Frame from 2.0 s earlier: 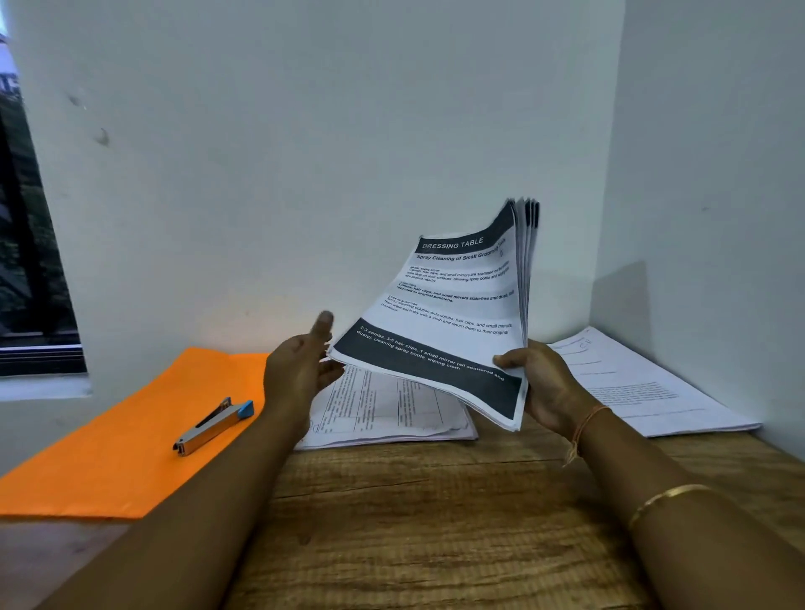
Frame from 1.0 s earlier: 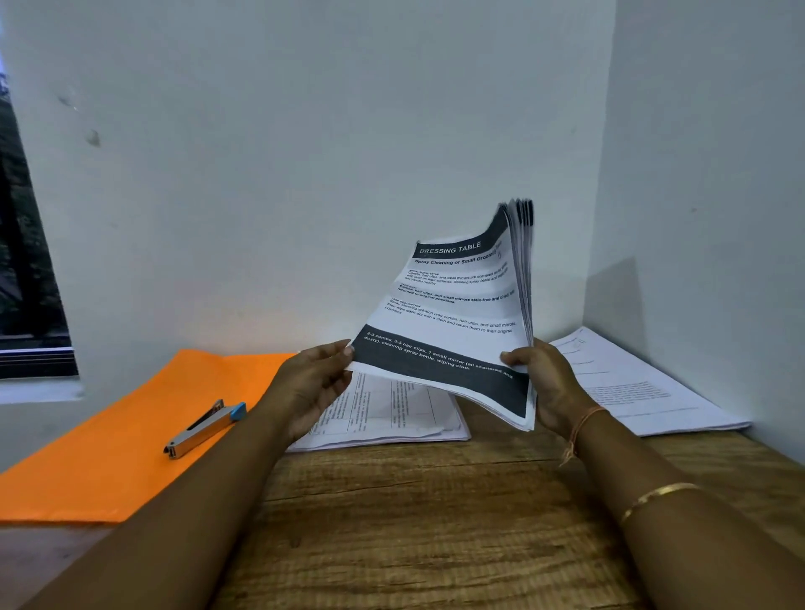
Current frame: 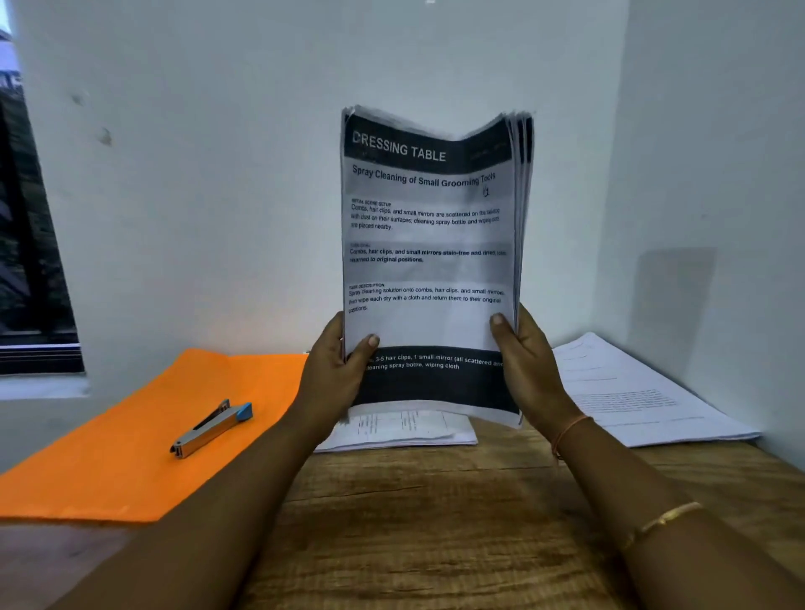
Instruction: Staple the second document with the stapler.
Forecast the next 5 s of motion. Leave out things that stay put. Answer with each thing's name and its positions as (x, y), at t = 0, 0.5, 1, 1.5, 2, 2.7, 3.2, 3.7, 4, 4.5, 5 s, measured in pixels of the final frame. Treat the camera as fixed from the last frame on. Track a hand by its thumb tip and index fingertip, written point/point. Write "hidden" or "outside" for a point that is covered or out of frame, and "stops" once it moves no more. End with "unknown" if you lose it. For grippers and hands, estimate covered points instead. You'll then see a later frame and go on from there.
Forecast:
"Dressing Table" document with dark bands: (431, 264) (427, 304) (445, 317) (439, 320) (410, 282) (410, 331) (421, 348) (441, 356) (447, 356) (449, 360) (490, 372)
left hand: (375, 331)/(374, 307) (376, 375)/(380, 364) (398, 374)/(402, 376) (378, 359)/(383, 369) (382, 343)/(386, 343) (354, 341)/(355, 325) (315, 339)/(313, 330) (332, 368)/(337, 362) (348, 379)/(350, 374) (382, 375)/(381, 366) (402, 375)/(403, 367)
right hand: (492, 311)/(481, 294) (483, 345)/(469, 339) (518, 330)/(498, 342) (505, 331)/(495, 354) (444, 348)/(429, 353) (477, 375)/(466, 376) (507, 384)/(489, 381) (541, 343)/(518, 354) (584, 305)/(509, 322) (454, 343)/(432, 370) (442, 353)/(430, 388)

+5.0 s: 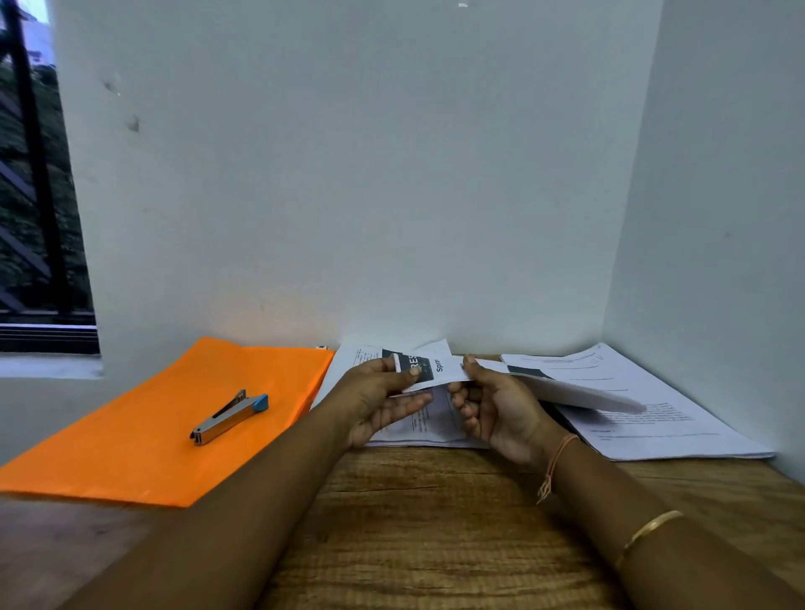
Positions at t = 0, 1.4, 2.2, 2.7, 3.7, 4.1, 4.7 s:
"Dressing Table" document with dark bands: (509, 377) (515, 390) (528, 389) (533, 391) stops
silver and blue stapler: (229, 418) (199, 436) (384, 396) (384, 382) (394, 400) stops
left hand: (421, 375)/(422, 368) (262, 404)/(248, 384) (394, 395)/(393, 398) (396, 383)/(391, 378) (420, 362)/(417, 388) (420, 371)/(418, 390) (421, 369)/(417, 387)
right hand: (461, 356)/(449, 390) (429, 367)/(419, 401) (439, 357)/(427, 392) (444, 353)/(429, 383) (437, 358)/(430, 392) (433, 360)/(429, 402) (435, 352)/(427, 392)

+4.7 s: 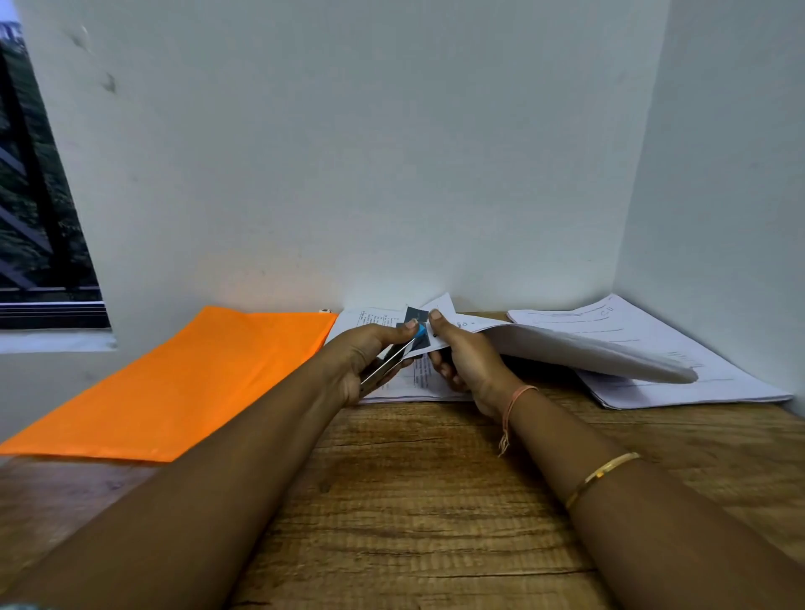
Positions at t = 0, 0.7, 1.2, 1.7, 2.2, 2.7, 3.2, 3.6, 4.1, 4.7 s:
"Dressing Table" document with dark bands: (541, 343) (536, 344) (533, 340) (527, 354) (521, 346) (461, 339) (425, 359) (402, 359) (398, 347) (398, 344)
silver and blue stapler: (392, 356) (274, 331) (242, 376) stops
left hand: (420, 324)/(416, 343) (284, 321)/(266, 344) (361, 294)/(339, 250) (391, 326)/(385, 342) (382, 345)/(368, 330) (375, 328)/(369, 340) (356, 340)/(356, 337) (333, 343)/(350, 325) (345, 356)/(338, 348) (405, 402)/(347, 377)
right hand: (434, 307)/(426, 347) (442, 308)/(430, 341) (440, 302)/(427, 337) (388, 309)/(397, 367) (399, 341)/(403, 336) (463, 375)/(460, 361) (469, 356)/(468, 339) (481, 351)/(469, 349) (454, 363)/(452, 349) (431, 396)/(443, 357)

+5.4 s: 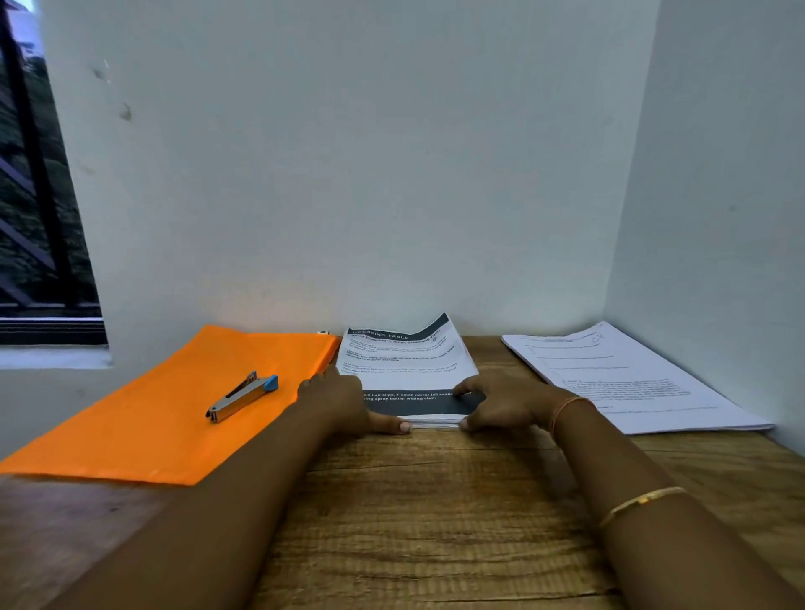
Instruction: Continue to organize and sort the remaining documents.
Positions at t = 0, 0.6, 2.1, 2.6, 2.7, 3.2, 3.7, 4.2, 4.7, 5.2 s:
"Dressing Table" document with dark bands: (405, 372) (402, 333) stops
stack of white question papers: (616, 382) (627, 377) (486, 380) (445, 402) (448, 396) (417, 370) (414, 387) (417, 399) (343, 421) (375, 416)
white printed sheet marked C11: (616, 380) (628, 377) (493, 381) (450, 403) (453, 397) (422, 363) (417, 382) (427, 384) (452, 407) (518, 406)
white printed sheet marked C10: hidden hidden hidden hidden hidden hidden hidden hidden (342, 421) (377, 411)
left hand: (409, 426)/(356, 403) (417, 393)/(370, 350) (379, 336)/(398, 364) (376, 387)/(378, 367) (370, 383)/(371, 359) (337, 351)/(340, 336) (334, 342)/(338, 354) (341, 347)/(336, 346) (346, 362)/(346, 366) (359, 371)/(345, 360)
right hand: (455, 420)/(447, 387) (550, 390)/(557, 375) (409, 388)/(407, 382) (477, 361)/(480, 353) (488, 375)/(496, 362) (483, 348)/(484, 348) (479, 375)/(480, 377) (497, 367)/(503, 368) (518, 375)/(513, 382) (402, 379)/(430, 350)

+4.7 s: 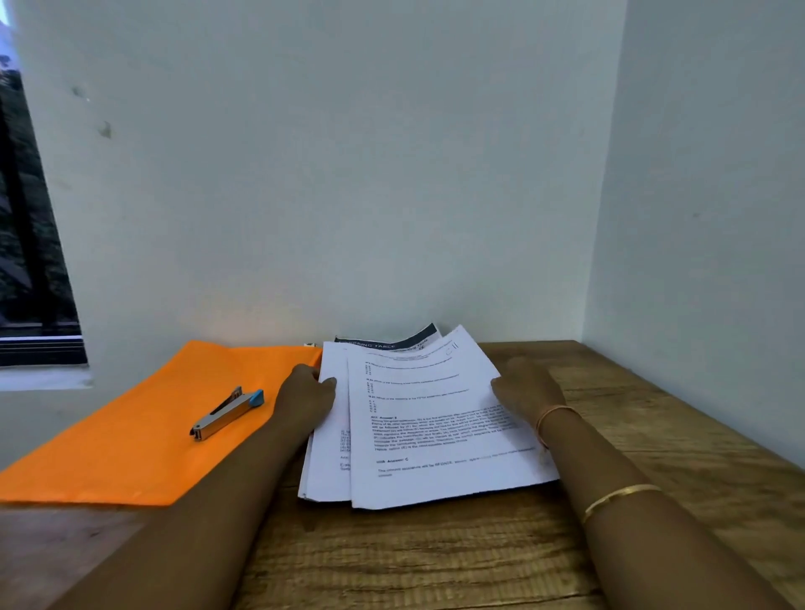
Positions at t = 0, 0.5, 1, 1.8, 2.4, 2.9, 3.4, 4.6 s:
stack of white question papers: (330, 434) (362, 428) (406, 428) stops
white printed sheet marked C11: (434, 418) (487, 416) (583, 407) (614, 393) stops
white printed sheet marked C10: (330, 434) (364, 423) (406, 418) (399, 417) (382, 399) (392, 383) (471, 391) (597, 400)
left hand: (332, 375)/(332, 379) (345, 384)/(331, 372) (347, 384)/(330, 369) (333, 386)/(308, 368) (320, 351)/(317, 352) (316, 350)/(313, 348) (358, 377)/(368, 358) (377, 403)/(377, 386)
right hand: (502, 382)/(497, 389) (387, 390)/(415, 360) (485, 406)/(492, 398) (457, 389)/(468, 363) (482, 367)/(495, 384) (463, 376)/(449, 365) (544, 378)/(543, 380) (477, 400)/(501, 381)

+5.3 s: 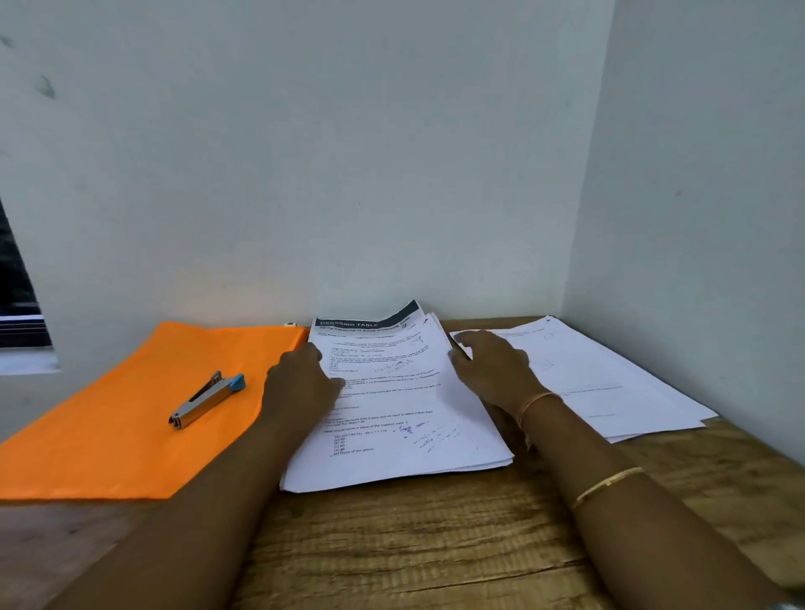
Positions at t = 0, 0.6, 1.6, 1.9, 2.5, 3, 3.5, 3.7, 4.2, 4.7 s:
white printed sheet marked C9: (392, 402) (391, 407) (359, 366) (368, 363) (488, 370) (498, 382) (568, 373) (580, 374) stops
left hand: (344, 377)/(318, 353) (324, 364)/(309, 354) (285, 323)/(282, 321) (282, 321)/(280, 315) (366, 369)/(367, 343) (362, 377)/(365, 354) (363, 381)/(360, 353) (350, 380)/(342, 351) (328, 378)/(300, 345) (312, 349)/(306, 360)
right hand: (456, 346)/(451, 351) (447, 373)/(439, 363) (444, 368)/(445, 347) (436, 348)/(432, 335) (559, 351)/(554, 344) (461, 342)/(481, 323) (473, 362)/(496, 347) (481, 370)/(504, 358) (461, 347)/(473, 334) (437, 366)/(444, 341)

